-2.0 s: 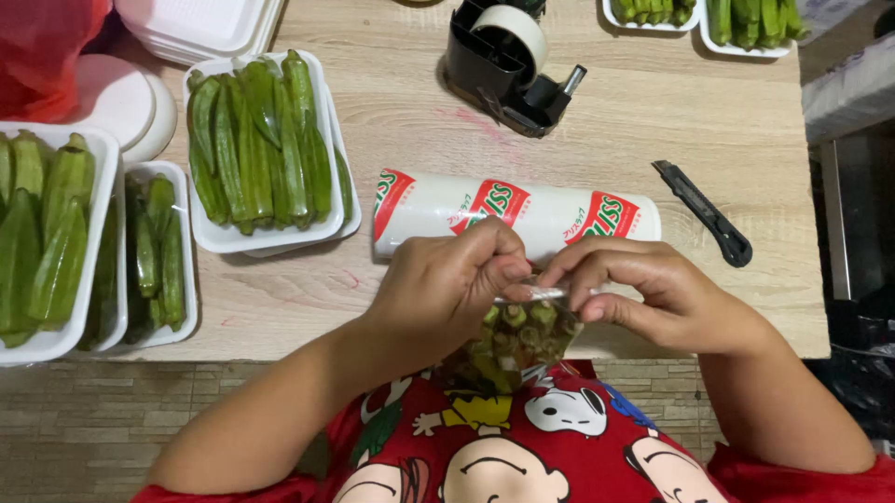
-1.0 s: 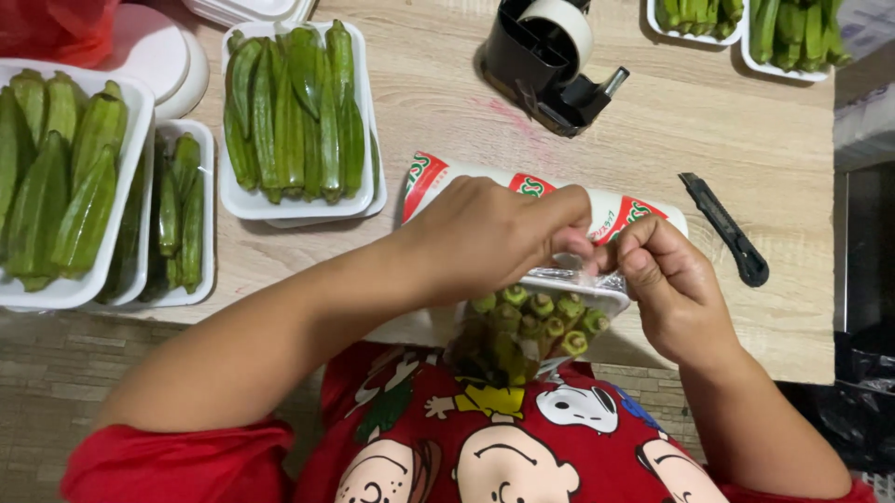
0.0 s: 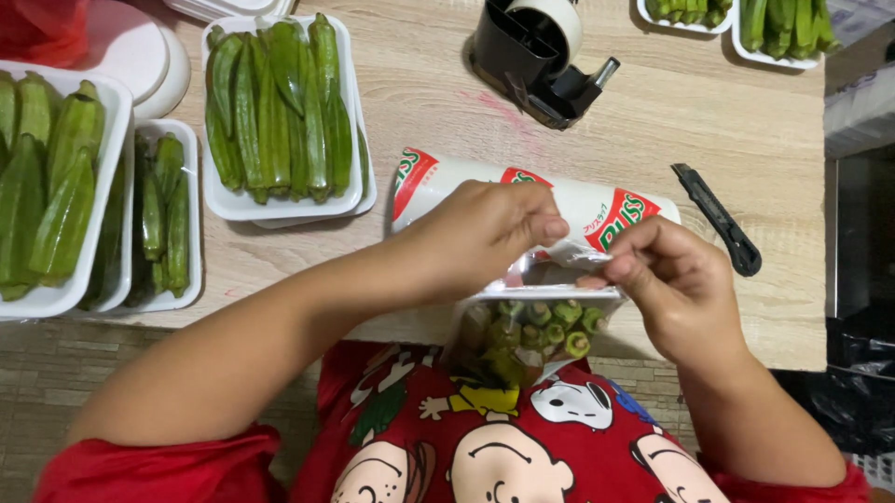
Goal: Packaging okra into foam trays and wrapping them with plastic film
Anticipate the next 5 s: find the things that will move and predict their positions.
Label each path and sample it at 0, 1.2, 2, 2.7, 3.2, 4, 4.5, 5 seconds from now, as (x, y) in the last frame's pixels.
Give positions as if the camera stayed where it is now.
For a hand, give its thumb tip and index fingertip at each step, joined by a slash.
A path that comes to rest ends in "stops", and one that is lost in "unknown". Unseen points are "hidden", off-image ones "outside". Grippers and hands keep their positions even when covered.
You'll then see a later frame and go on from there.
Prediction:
left hand: (560, 227)/(541, 244) (529, 294)/(560, 293) (483, 273)/(557, 287) (494, 272)/(556, 289) (493, 272)/(552, 287) (488, 268)/(550, 285) (489, 265)/(552, 283) (475, 252)/(548, 271)
right hand: (609, 259)/(614, 264) (570, 281)/(574, 275) (616, 306)/(610, 305) (601, 313)/(604, 300) (621, 286)/(623, 294) (635, 285)/(626, 293) (610, 290)/(606, 298) (643, 299)/(609, 282)

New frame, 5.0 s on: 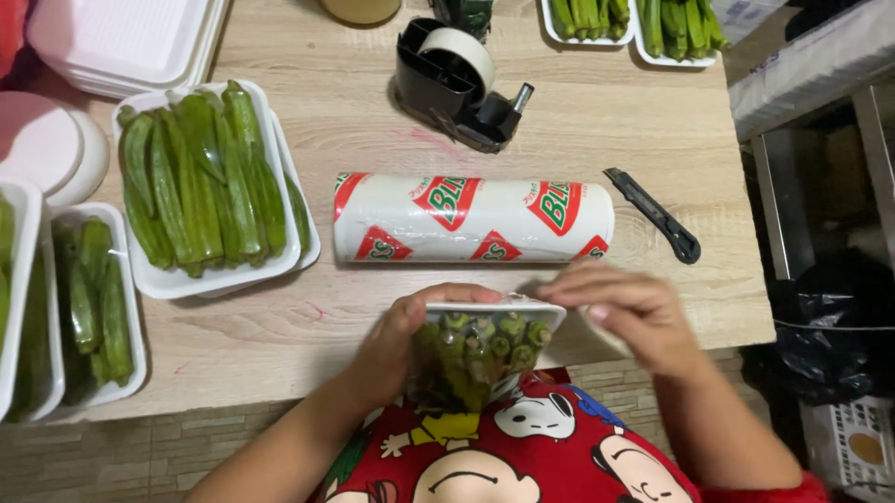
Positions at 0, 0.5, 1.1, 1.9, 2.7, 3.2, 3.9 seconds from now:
film-wrapped foam tray of okra: (480, 349) (482, 353) (483, 348) (480, 341) (493, 382) (488, 400) (500, 368)
left hand: (417, 294)/(496, 297) (419, 305)/(491, 305) (421, 300)/(491, 303) (420, 297)/(490, 296) (424, 357)/(503, 354) (423, 439)/(508, 399) (448, 397)/(520, 356)
right hand: (588, 310)/(554, 299) (498, 71)/(499, 94) (517, 72)/(525, 79) (536, 110)/(534, 117) (539, 104)/(545, 116) (580, 120)/(576, 123) (559, 341)/(482, 308)

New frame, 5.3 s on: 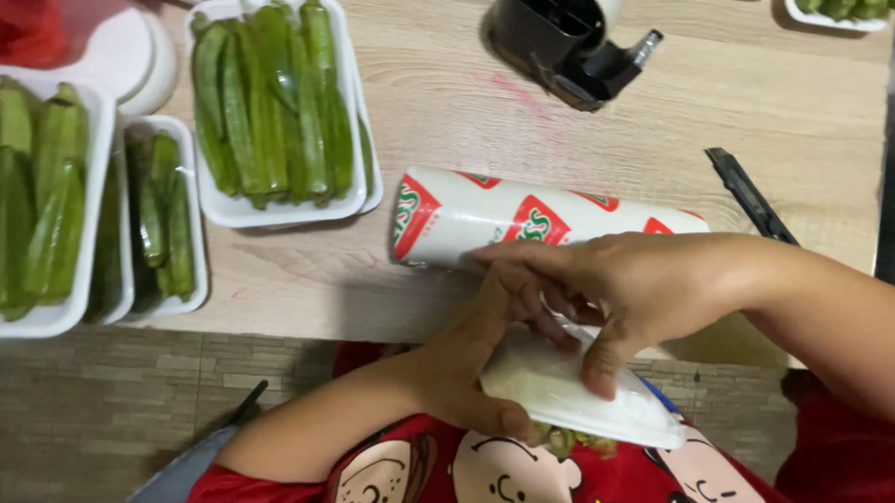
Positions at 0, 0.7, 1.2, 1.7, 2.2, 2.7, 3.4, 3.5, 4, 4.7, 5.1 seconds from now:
film-wrapped foam tray of okra: (576, 394) (572, 391) (486, 328) (607, 341) (535, 293) (540, 291) (538, 288) (540, 289) (539, 287) (530, 295) (522, 295)
left hand: (530, 433)/(546, 316) (498, 413)/(570, 340) (323, 285)/(436, 280) (504, 463)/(539, 361) (515, 278)/(510, 148) (532, 254)/(531, 198) (530, 251)/(534, 211) (531, 250)/(535, 212) (532, 250)/(538, 211) (533, 259)/(540, 216) (519, 274)/(527, 227)
right hand: (606, 398)/(484, 257) (553, 331)/(484, 265) (674, 299)/(601, 301) (685, 276)/(650, 184) (563, 276)/(548, 204) (634, 21)/(632, 23) (633, 19)/(661, 33) (647, 28)/(646, 42) (653, 62)/(646, 74) (644, 75)/(650, 75) (711, 114)/(703, 101)

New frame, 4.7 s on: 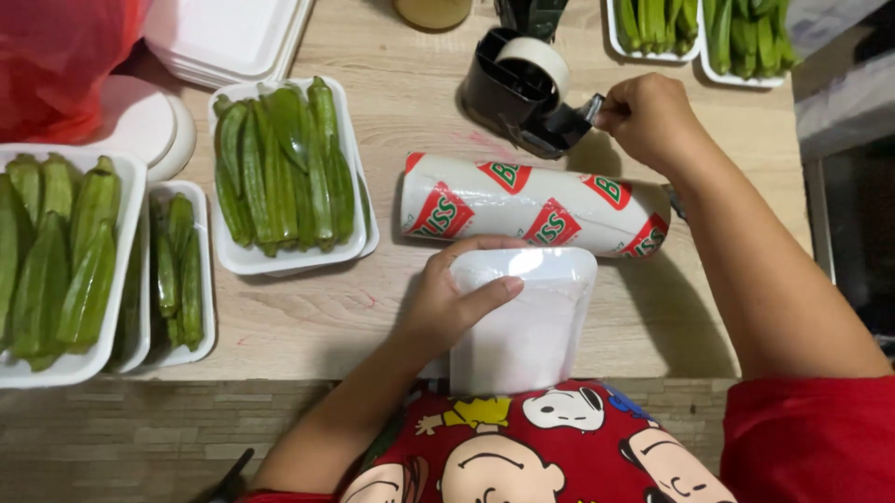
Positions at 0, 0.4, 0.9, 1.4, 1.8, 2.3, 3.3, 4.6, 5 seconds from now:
film-wrapped foam tray of okra: (517, 319) (511, 319) (492, 324) (485, 331) (492, 326) (493, 332) (372, 344) (396, 81) (380, 101)
left hand: (517, 285)/(520, 249) (506, 299)/(510, 259) (499, 276)/(511, 245) (494, 271)/(500, 279) (495, 270)/(515, 244) (490, 296)/(505, 248) (267, 352)/(379, 294) (319, 280)/(359, 262) (323, 284)/(336, 288)
right hand: (597, 130)/(603, 130) (653, 158)/(646, 148) (556, 322)/(506, 251) (524, 299)/(479, 243) (537, 293)/(521, 174) (541, 316)/(501, 251) (411, 476)/(374, 471) (383, 96)/(405, 66) (370, 104)/(387, 84)

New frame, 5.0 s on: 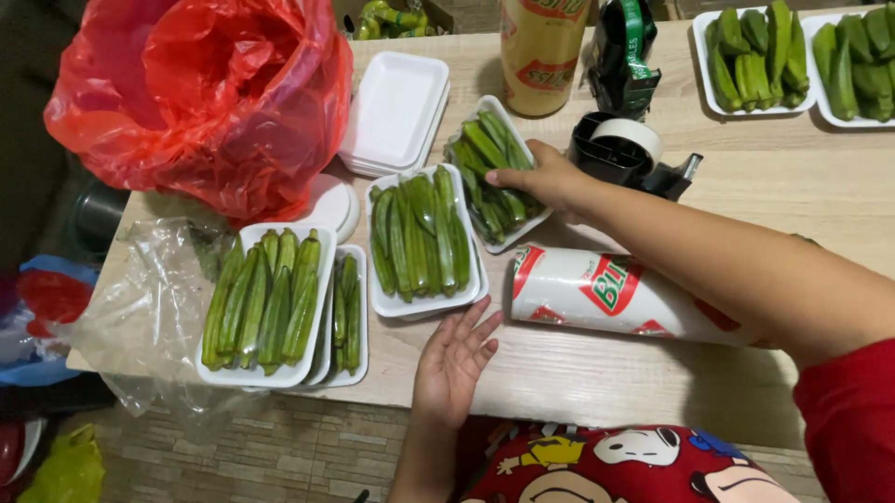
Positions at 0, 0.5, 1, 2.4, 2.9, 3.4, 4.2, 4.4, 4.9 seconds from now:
white Bliss plastic film roll: (643, 296) (643, 296) (655, 297) (688, 349) (696, 346) (694, 343) (682, 342) stops
left hand: (452, 321)/(462, 324) (504, 354)/(490, 304) (536, 324)/(523, 292) (570, 309)/(574, 321) (581, 287)/(577, 274) (581, 285)/(583, 279) (575, 284)/(582, 275) (577, 283)/(581, 274) (575, 291)/(578, 277)
right hand: (490, 176)/(502, 159) (528, 192)/(539, 138) (765, 361)/(801, 279) (799, 374)/(813, 357) (814, 388)/(820, 370) (812, 369)/(819, 361) (802, 360)/(811, 358) (801, 350)/(826, 338) (808, 381)/(806, 360)

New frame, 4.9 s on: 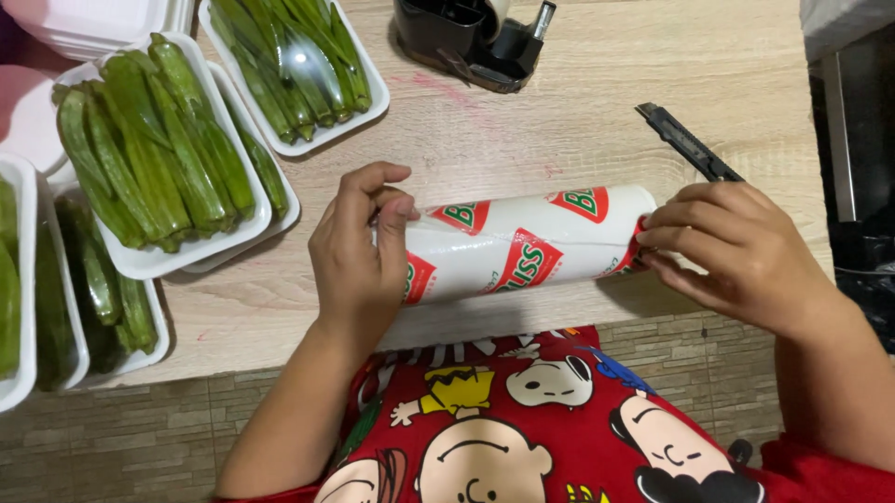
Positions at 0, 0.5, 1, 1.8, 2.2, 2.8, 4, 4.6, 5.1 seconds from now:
white Bliss plastic film roll: (523, 245) (521, 247) (520, 245) (521, 260) (524, 259) (514, 283) (556, 290) (542, 280) (550, 278)
black utility knife: (692, 148) (692, 148) (692, 148) (692, 148) (692, 148) (692, 148) (642, 67) outside outside
left hand: (397, 198)/(400, 178) (394, 210)/(388, 185) (397, 237)/(373, 210) (401, 229)/(402, 177) (409, 245)/(419, 199) (498, 286)/(536, 241) (529, 293)/(558, 286) (501, 293)/(530, 274) (512, 292)/(547, 273)
right hand: (646, 257)/(644, 237) (657, 222)/(659, 226) (688, 206)/(687, 212) (752, 200)/(747, 210) (811, 182)/(792, 180) (753, 208)/(737, 211) (637, 100)/(637, 92) outside outside

